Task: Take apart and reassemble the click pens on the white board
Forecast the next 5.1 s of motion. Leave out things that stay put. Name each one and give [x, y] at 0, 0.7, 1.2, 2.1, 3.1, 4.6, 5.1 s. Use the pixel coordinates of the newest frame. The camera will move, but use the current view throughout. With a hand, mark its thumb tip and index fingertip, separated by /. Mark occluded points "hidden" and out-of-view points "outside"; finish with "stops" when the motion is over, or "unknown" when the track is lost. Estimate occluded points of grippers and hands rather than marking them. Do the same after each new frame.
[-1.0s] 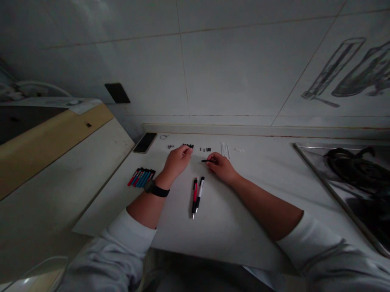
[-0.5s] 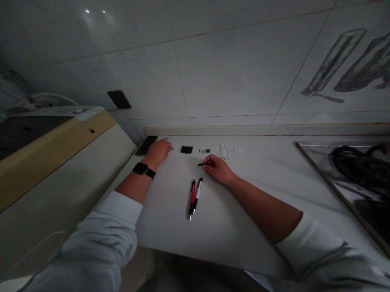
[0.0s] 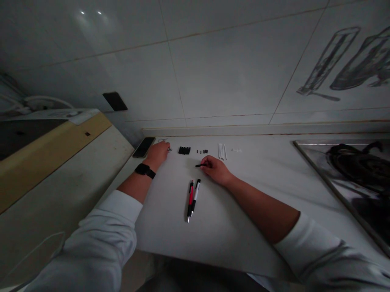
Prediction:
black pen grip section: [199, 165] [203, 158] [194, 149] stops
left hand: [167, 150]/[169, 151] [192, 167]/[189, 168] stops
right hand: [202, 168]/[203, 166] [207, 156]/[205, 154] [196, 146]/[196, 146] unknown

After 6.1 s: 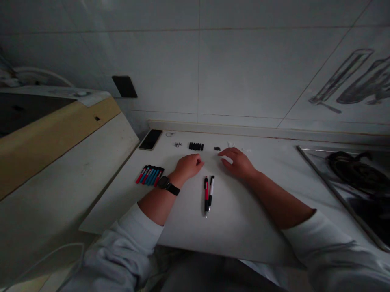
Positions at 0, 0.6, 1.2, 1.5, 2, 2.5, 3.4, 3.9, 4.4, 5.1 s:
white pen barrel with black clicker: [211, 187] [213, 183] [217, 172] [220, 172] [213, 163] [212, 158] [212, 159] stops
black pen grip section: [210, 200] [212, 196] [218, 182] [222, 176] [227, 166] stops
left hand: [203, 164]/[200, 164] [203, 164]/[201, 165] [204, 165]/[203, 165] [208, 167]/[209, 164] [209, 164]/[211, 163] [207, 160]/[209, 157] stops
right hand: [223, 158]/[219, 152] [216, 186]/[213, 183] [219, 180]/[217, 174] [225, 176]/[223, 174] [224, 167]/[221, 164] [226, 163]/[222, 166] [223, 165]/[222, 164] stops

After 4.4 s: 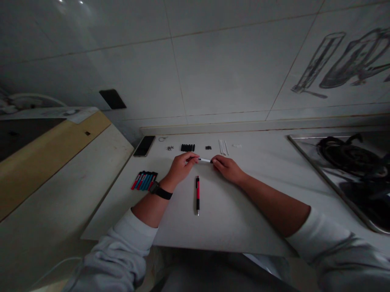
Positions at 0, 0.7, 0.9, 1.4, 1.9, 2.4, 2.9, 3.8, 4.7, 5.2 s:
white pen barrel with black clicker: [204, 160] [204, 160] [198, 156] [196, 164] [196, 156] [171, 147] [163, 173] [162, 177] [157, 177] [155, 182]
thin white ink refill: hidden hidden [209, 160] [209, 159] [209, 159] [209, 159] [208, 159] [208, 160] [206, 162] [213, 153]
left hand: [197, 159]/[199, 158] [197, 158]/[198, 158] [191, 153]/[193, 154] [195, 160]/[195, 163] [191, 155]/[192, 152] [167, 146]/[163, 141] [165, 175]/[167, 171] [162, 178]/[161, 180] [156, 178]/[154, 181] [201, 162]/[199, 163]

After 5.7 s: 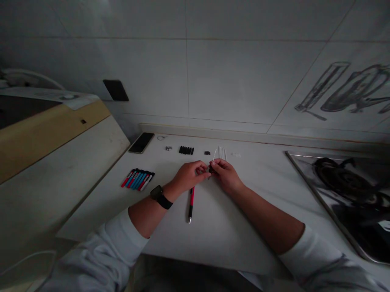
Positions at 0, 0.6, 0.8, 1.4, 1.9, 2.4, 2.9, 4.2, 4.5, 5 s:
black pen grip section: [210, 169] [204, 167] [202, 167] [202, 169] [202, 168] [202, 166] [204, 164] stops
thin white ink refill: [214, 157] [220, 160] [222, 155] [236, 150] [226, 156] stops
small black pen connector: hidden [208, 167] [207, 166] [207, 167] [207, 167] [206, 165] [207, 164] [213, 152] stops
left hand: [210, 175]/[208, 170] [205, 171]/[207, 167] [203, 170]/[206, 167] [204, 171]/[208, 167] [204, 171]/[208, 168] [203, 170]/[205, 165] [202, 166]/[203, 163] stops
right hand: [212, 163]/[213, 165] [217, 159]/[217, 162] [219, 157]/[219, 159] [234, 151]/[233, 149] [228, 156]/[227, 155] [216, 158]/[214, 159] [206, 167]/[208, 165] [214, 150]/[213, 150] stops

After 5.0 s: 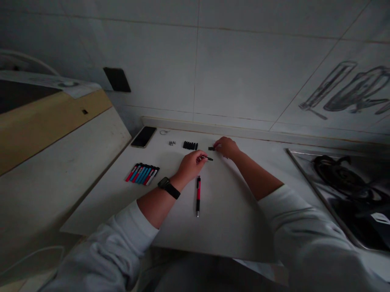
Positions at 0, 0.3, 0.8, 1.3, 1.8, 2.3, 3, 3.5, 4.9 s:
silver cone pen tip: [204, 157] [205, 157] [206, 160] [206, 162] [205, 160] [206, 160] [175, 141] [178, 142] [180, 142]
left hand: [206, 160]/[207, 158] [205, 160]/[207, 157] [208, 163]/[208, 161] [208, 161]/[203, 168] [207, 158]/[201, 167] [207, 160]/[201, 167] [175, 141]/[174, 143] [173, 144]/[173, 146] [176, 145]/[175, 145]
right hand: [216, 148]/[215, 147] [217, 151]/[214, 149] [214, 163]/[213, 163] [214, 163]/[212, 168] [213, 163]/[212, 163] stops

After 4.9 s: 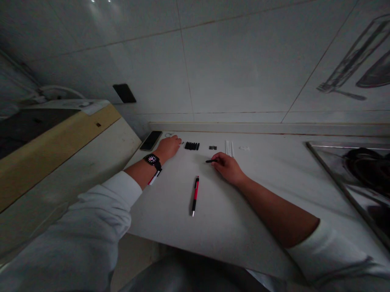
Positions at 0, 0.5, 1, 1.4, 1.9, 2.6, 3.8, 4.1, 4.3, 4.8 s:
black pen grip section: [210, 161] [210, 162] [210, 162] [210, 162] [210, 162] [209, 163] [201, 146] stops
left hand: [179, 146]/[179, 146] [183, 144]/[184, 145] [184, 143]/[184, 144] [177, 139]/[178, 140] [176, 146]/[177, 147] [190, 148]/[189, 146] [199, 165]/[201, 161] [200, 165]/[201, 161] [198, 163]/[200, 161] [197, 161]/[199, 159]
right hand: [213, 164]/[213, 162] [213, 164]/[212, 162] [213, 164]/[213, 162] [213, 164]/[212, 162] [213, 164]/[212, 162] [213, 162]/[211, 161] [199, 144]/[202, 143] [203, 144]/[203, 144] [207, 147]/[205, 147] [194, 200]/[196, 197]

